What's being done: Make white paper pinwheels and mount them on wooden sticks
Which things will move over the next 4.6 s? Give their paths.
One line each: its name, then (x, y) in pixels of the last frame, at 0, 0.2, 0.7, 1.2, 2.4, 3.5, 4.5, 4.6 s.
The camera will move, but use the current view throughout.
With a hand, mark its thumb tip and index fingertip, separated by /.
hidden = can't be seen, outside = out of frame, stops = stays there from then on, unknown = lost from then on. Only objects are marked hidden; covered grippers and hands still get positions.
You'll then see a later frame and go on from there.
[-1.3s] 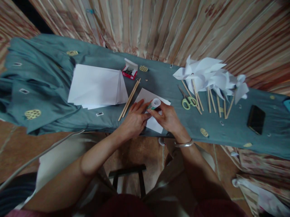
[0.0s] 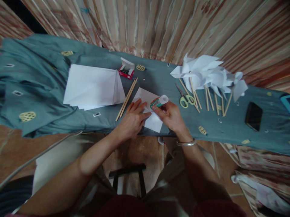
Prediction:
green and white glue stick: (159, 102) (157, 103) (153, 101) (154, 101) (153, 103) (166, 95) (155, 96) (154, 97)
left hand: (144, 118)/(151, 114) (143, 119)/(152, 115) (144, 118)/(152, 115) (144, 119)/(152, 116) (144, 119)/(153, 117) (134, 95)/(139, 94) (140, 104)/(143, 95) (139, 104)/(142, 93)
right hand: (152, 107)/(153, 105) (150, 108)/(151, 106) (147, 106)/(150, 106) (147, 105)/(150, 106) (146, 108)/(148, 106) (171, 89)/(165, 92) (165, 95)/(158, 91) (163, 96)/(157, 92)

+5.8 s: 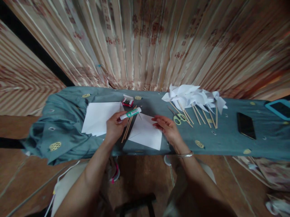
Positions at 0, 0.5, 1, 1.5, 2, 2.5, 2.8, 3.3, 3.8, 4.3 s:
left hand: (129, 119)/(128, 114) (129, 119)/(128, 111) (151, 148)/(152, 142) (148, 143)/(151, 142) (145, 147)/(150, 141) stops
right hand: (155, 121)/(154, 118) (155, 152)/(153, 134) (156, 153)/(152, 137) (155, 142)/(154, 139) (151, 135)/(151, 136) (151, 137)/(148, 132) (152, 140)/(147, 134) (151, 141)/(145, 136) (150, 139)/(145, 134) (149, 136)/(143, 134)

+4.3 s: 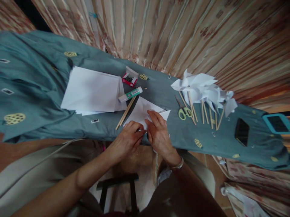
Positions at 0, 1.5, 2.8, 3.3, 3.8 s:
white paper pinwheel sheet: (146, 115) (153, 122) (153, 121) stops
left hand: (143, 136)/(149, 134) (137, 123)/(144, 123) (148, 136)/(154, 128) (148, 137)/(153, 125) (150, 139)/(154, 137)
right hand: (148, 126)/(141, 122) (170, 137)/(166, 129) (158, 130)/(156, 129) stops

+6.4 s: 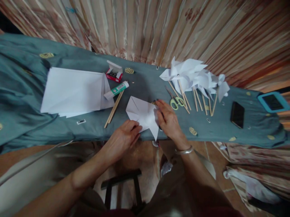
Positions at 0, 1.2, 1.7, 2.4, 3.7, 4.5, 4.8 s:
left hand: (140, 133)/(141, 132) (143, 136)/(148, 133) (140, 135)/(146, 132) (142, 137)/(146, 134) (142, 138)/(146, 136) stops
right hand: (157, 112)/(154, 103) (164, 129)/(153, 124) (161, 131)/(156, 129) (150, 123)/(150, 113) (149, 121)/(144, 120) (148, 122)/(143, 122) (148, 124)/(142, 121)

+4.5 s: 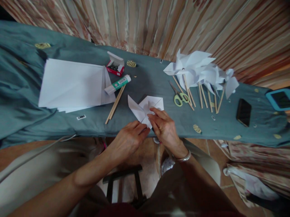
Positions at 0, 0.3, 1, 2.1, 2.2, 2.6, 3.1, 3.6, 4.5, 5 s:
white paper pinwheel sheet: (146, 111) (146, 111) (146, 110) (148, 111) (150, 112) (153, 117) (152, 116) (149, 112) (148, 111) (148, 110)
left hand: (144, 134)/(147, 133) (143, 135)/(147, 134) (143, 134)/(146, 134) (137, 130)/(143, 128) (135, 127)/(140, 125) (130, 114)/(136, 111) (155, 139)/(156, 135) (135, 126)/(142, 124) (147, 129)/(148, 126) (146, 127)/(151, 119)
right hand: (151, 119)/(145, 118) (150, 121)/(144, 117) (148, 120)/(141, 118) (162, 103)/(157, 95) (165, 103)/(160, 97) (179, 114)/(173, 114) (170, 122)/(162, 117) (168, 124)/(160, 119) (167, 123)/(157, 118) (155, 120)/(152, 119)

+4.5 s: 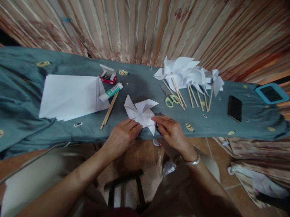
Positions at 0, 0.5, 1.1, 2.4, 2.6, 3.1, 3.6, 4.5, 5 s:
left hand: (140, 131)/(141, 129) (139, 129)/(143, 122) (138, 133)/(142, 128) (138, 132)/(141, 129) (138, 132)/(141, 129) (133, 128)/(137, 123) (125, 119)/(119, 103) (137, 113)/(124, 95) unknown
right hand: (158, 124)/(149, 120) (147, 122)/(144, 122) (147, 121)/(141, 117) (146, 123)/(139, 117) (145, 123)/(139, 117) (146, 120)/(139, 117) (148, 121)/(138, 116) (149, 119)/(138, 114) (149, 117)/(138, 111)

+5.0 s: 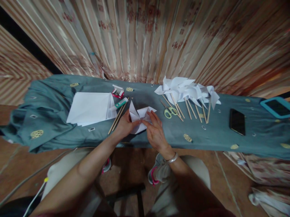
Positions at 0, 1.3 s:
right hand: (149, 126)/(140, 120) (152, 116)/(157, 105)

